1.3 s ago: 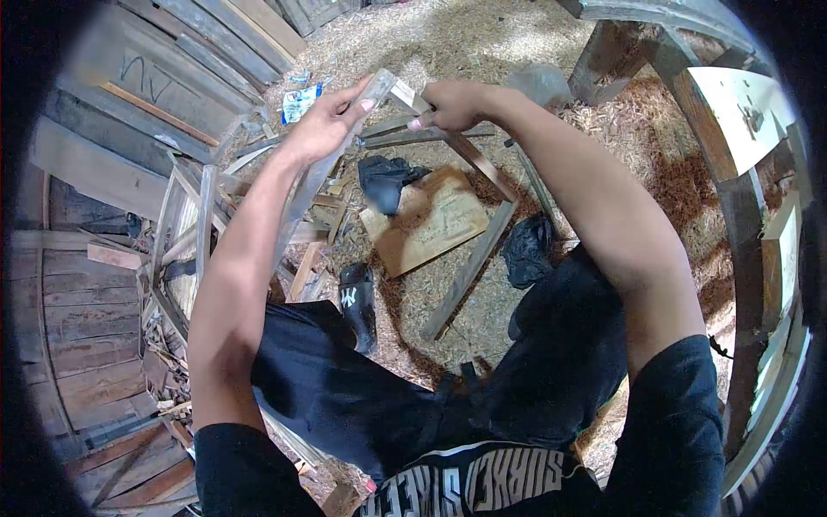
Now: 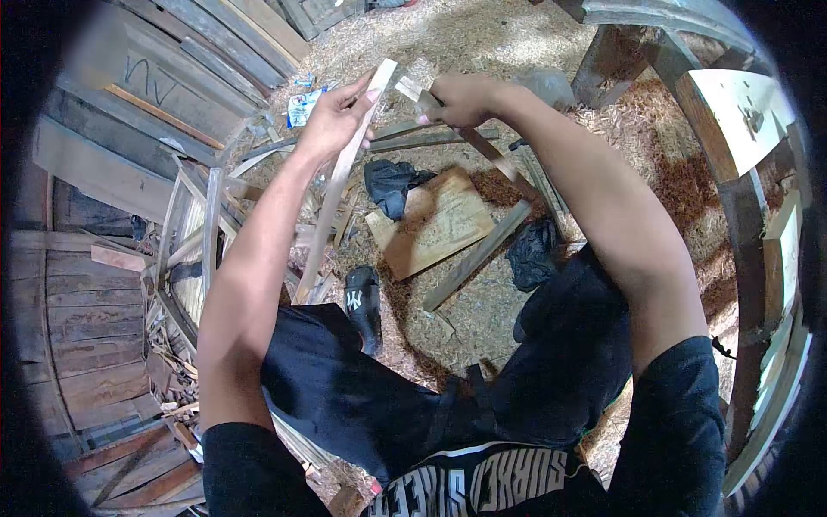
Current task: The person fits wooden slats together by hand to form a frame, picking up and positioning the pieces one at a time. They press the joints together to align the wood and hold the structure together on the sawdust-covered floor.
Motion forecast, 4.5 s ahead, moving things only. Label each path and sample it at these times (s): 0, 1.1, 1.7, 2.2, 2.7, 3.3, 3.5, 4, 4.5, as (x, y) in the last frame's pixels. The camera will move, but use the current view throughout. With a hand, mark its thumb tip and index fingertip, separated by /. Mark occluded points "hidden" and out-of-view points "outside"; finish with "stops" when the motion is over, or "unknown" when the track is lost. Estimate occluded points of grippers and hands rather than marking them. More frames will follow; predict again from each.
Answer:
wooden slat: (336, 185) (325, 193) (373, 208) (392, 244) (393, 232) (393, 246) (395, 249) (388, 253) (388, 253)
wooden slat with tenon ends: (476, 140) (481, 144) (476, 145) (446, 174) (462, 175) (455, 173) stops
wooden slat: (479, 255) (487, 263) (513, 256) (518, 260) (520, 262) (531, 254) stops
left hand: (377, 94)/(376, 76) (385, 107)/(385, 86) (385, 137)/(380, 117) (396, 195)/(388, 180) (401, 180)/(380, 156) (380, 183)/(380, 178) stops
right hand: (417, 122)/(445, 109) (423, 126)/(446, 111) (423, 143)/(441, 131) (426, 141)/(440, 138) (525, 217)/(543, 221) (524, 208)/(534, 203) stops

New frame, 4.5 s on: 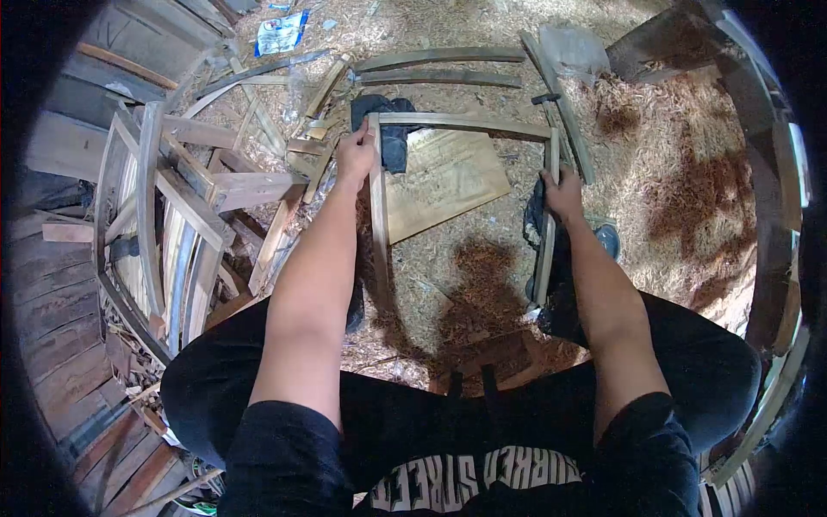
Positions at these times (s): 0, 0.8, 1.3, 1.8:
left hand: (372, 129)/(366, 120) (384, 132)/(370, 119) (387, 141)/(374, 118) (384, 139)/(371, 119)

